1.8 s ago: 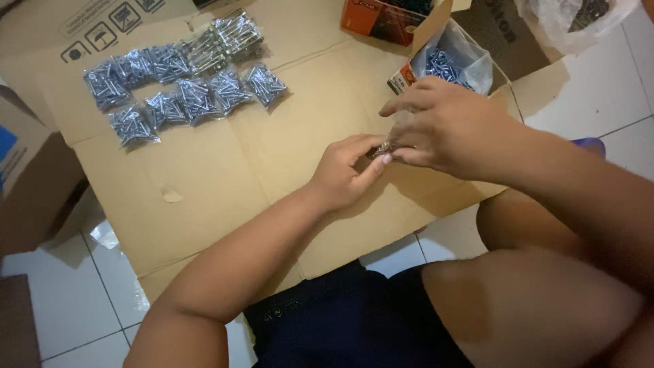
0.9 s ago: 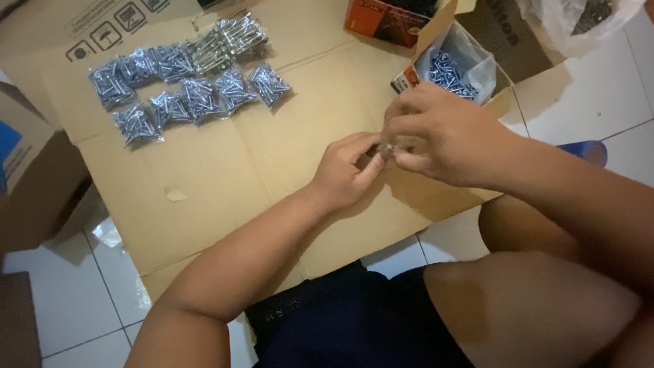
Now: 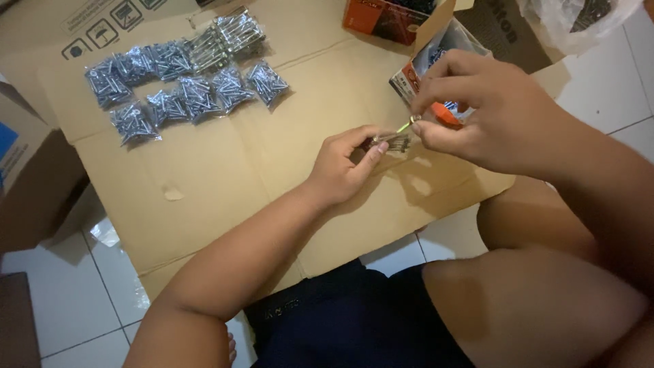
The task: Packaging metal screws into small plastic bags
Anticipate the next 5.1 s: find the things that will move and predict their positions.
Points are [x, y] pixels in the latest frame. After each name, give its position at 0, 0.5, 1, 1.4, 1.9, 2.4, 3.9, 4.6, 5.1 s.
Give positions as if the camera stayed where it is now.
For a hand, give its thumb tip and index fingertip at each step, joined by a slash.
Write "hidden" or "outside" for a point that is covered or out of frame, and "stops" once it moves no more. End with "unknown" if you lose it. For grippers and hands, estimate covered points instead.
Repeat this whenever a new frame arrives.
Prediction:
long brass screw: [407, 126] [391, 131] hidden hidden hidden hidden hidden hidden hidden
right hand: [420, 127]/[417, 119] [404, 131]/[406, 125] [422, 138]/[420, 132] [440, 113]/[418, 100] [413, 140]/[406, 135] [422, 153]/[410, 127] [568, 54]/[570, 47] [559, 53]/[559, 44] [560, 52]/[563, 52]

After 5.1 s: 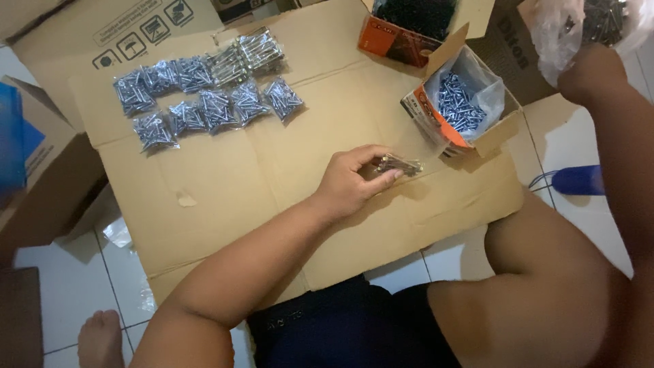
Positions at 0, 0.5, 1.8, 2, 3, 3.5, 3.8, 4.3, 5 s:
long brass screw: hidden hidden hidden [524, 115] [551, 58] [437, 133] [428, 124] [425, 146] [406, 148]
left hand: [398, 175]/[399, 161] [397, 174]/[396, 157] [394, 161]/[395, 149] [394, 162]/[396, 149] [394, 163]/[396, 151] [395, 165]/[397, 151] [396, 168]/[399, 154] [400, 172]/[401, 156] [403, 173]/[401, 163]
right hand: [571, 79]/[575, 79] [593, 52]/[586, 46] [532, 95]/[519, 86] [512, 101]/[504, 101] [539, 68]/[540, 57] [455, 137]/[457, 117] [440, 126]/[444, 112] [429, 146]/[424, 138] [419, 151]/[418, 139]

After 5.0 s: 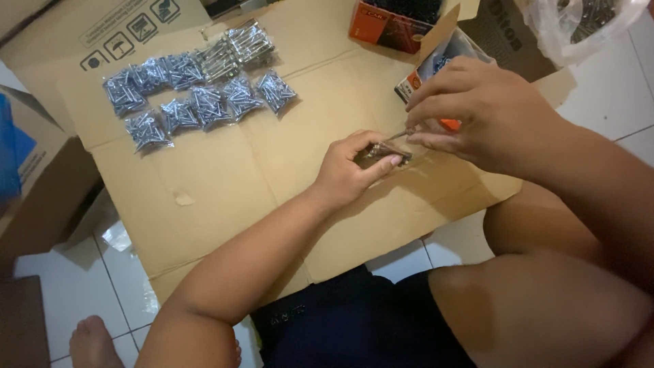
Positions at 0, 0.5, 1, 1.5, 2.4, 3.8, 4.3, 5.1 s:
small clear bag of long brass screws: [389, 153] [389, 153] [390, 154] [388, 154] [385, 155] [385, 140] stops
long brass screw: [399, 135] [405, 138] [414, 143] [405, 142] hidden hidden hidden hidden
left hand: [397, 160]/[396, 151] [397, 158]/[395, 149] [398, 160]/[397, 147] [399, 160]/[399, 149] [397, 161]/[398, 152] [369, 132]/[385, 128] [378, 141]/[386, 125] [383, 145]/[389, 135]
right hand: [412, 137]/[411, 125] [414, 140]/[415, 128] [418, 141]/[414, 133] [412, 141]/[404, 130] [407, 163]/[391, 149] [425, 122]/[417, 121] [410, 133]/[410, 135] [402, 143]/[404, 116]

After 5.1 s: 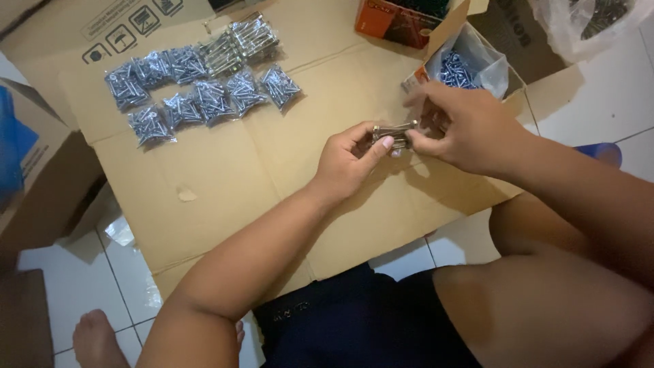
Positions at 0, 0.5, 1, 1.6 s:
right hand: [409, 139]/[411, 112] [408, 132]/[399, 104] [407, 126]/[406, 90] [418, 126]/[416, 121]

